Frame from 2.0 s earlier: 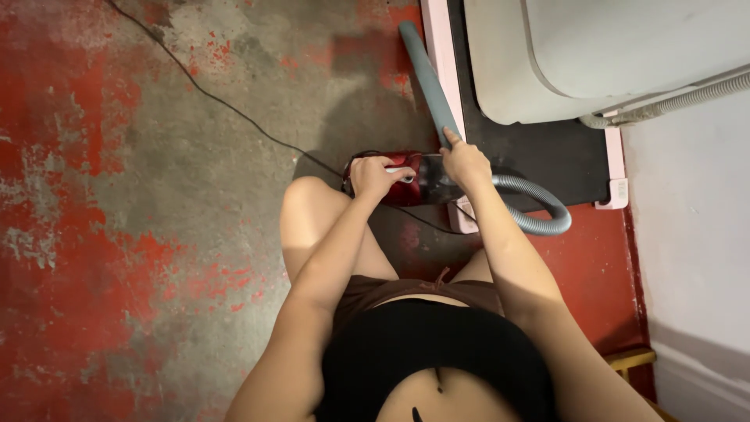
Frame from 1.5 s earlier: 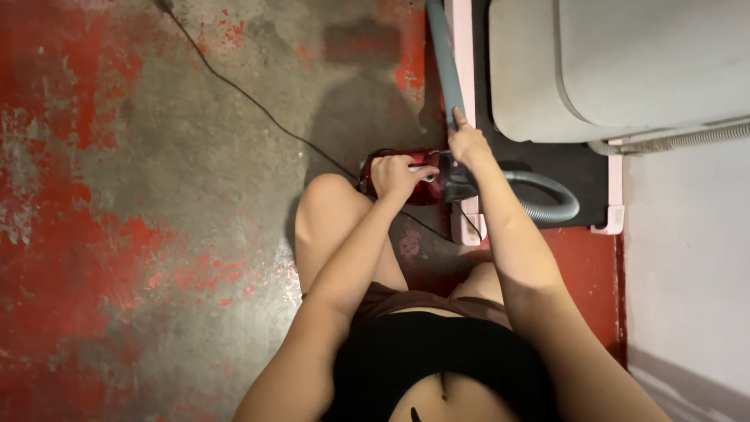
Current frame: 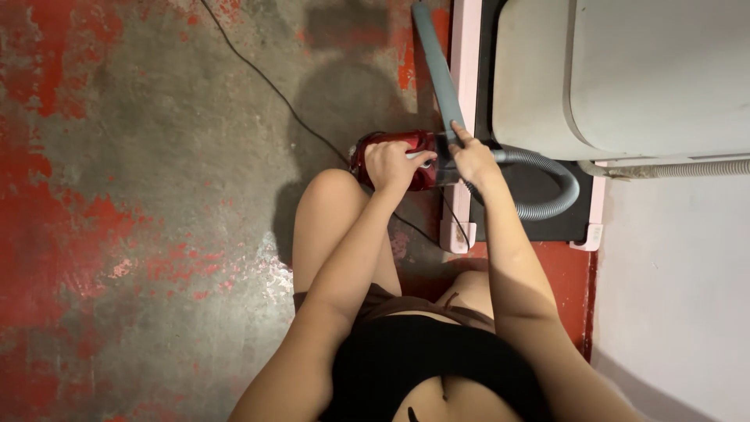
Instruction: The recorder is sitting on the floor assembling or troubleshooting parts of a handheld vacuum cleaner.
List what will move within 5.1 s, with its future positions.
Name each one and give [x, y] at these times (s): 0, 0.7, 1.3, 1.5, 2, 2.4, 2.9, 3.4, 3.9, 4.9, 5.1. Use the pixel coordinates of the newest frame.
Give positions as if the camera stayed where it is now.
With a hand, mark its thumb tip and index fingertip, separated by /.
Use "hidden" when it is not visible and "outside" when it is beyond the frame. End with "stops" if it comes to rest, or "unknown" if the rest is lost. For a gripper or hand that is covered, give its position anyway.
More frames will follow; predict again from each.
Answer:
red handheld vacuum cleaner: [422, 159] [424, 161] [439, 190] [446, 207] [457, 244] [466, 264] [487, 277] [486, 275] [480, 251] [485, 232] [485, 217]
gray vacuum hose with crevice nozzle: [454, 121] [456, 126] [484, 197] [493, 226] [515, 279] [539, 313] [582, 382] [538, 334] [539, 308] [607, 353] [600, 327]
left hand: [436, 156]/[408, 155] [439, 157]/[412, 157] [455, 193]/[430, 184] [464, 208]/[442, 197] [473, 246]/[456, 227] [481, 266]/[466, 245] [495, 277]/[472, 252] [493, 279]/[472, 254] [484, 250]/[467, 230] [492, 226]/[470, 210] [487, 213]/[466, 195]
right hand: [453, 148]/[458, 122] [455, 148]/[458, 121] [485, 226]/[488, 197] [496, 257]/[496, 227] [522, 314]/[515, 279] [550, 349]/[539, 312] outside/[583, 387] [523, 362]/[534, 333] [529, 340]/[537, 311] [619, 376]/[597, 364] [614, 346]/[587, 332]

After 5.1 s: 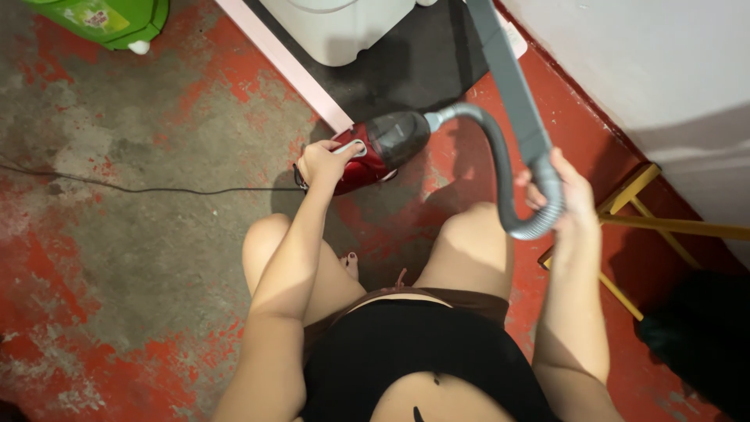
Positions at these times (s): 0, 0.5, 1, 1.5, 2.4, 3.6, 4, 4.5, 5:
red handheld vacuum cleaner: [367, 149] [378, 92] [399, 68] [396, 73] [398, 94] [398, 113] [397, 100] [398, 81] [395, 74]
gray vacuum hose with crevice nozzle: [534, 145] [438, 101] [418, 62] [398, 34] [397, 68] [549, 125] [520, 73] [459, 47] [423, 43]
left hand: [360, 146]/[339, 147] [372, 108]/[354, 94] [395, 78]/[386, 60] [366, 51]/[373, 57] [393, 86]/[381, 80] [382, 140]/[380, 117] [390, 124]/[382, 104] [393, 97]/[381, 78] [390, 89]/[378, 68]
right hand: [559, 150]/[530, 159] [442, 100]/[432, 106] [410, 75]/[428, 62] [375, 49]/[405, 34] [386, 98]/[390, 70] [571, 144]/[582, 127] [539, 78]/[542, 59] [483, 53]/[481, 36] [449, 53]/[449, 21]

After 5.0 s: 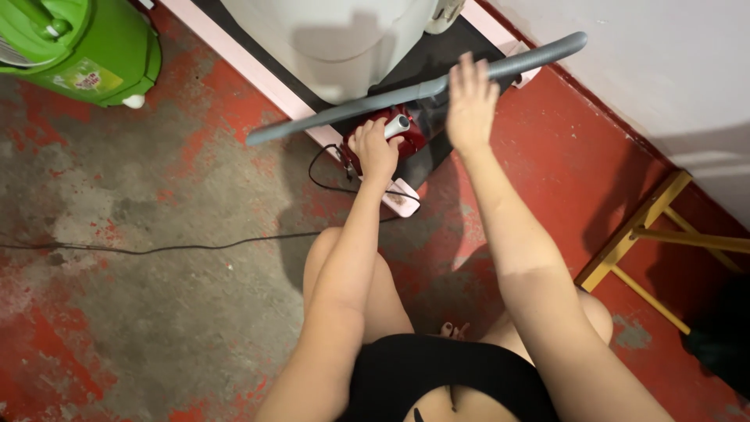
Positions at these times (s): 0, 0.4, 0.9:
red handheld vacuum cleaner: [405, 124] [403, 112] [404, 107]
gray vacuum hose with crevice nozzle: [431, 89] [405, 84] [404, 69]
left hand: [401, 139]/[386, 119] [396, 129]/[387, 113] [389, 119]/[385, 108]
right hand: [461, 97]/[458, 66] [421, 101]/[415, 75] [406, 107]/[413, 73]

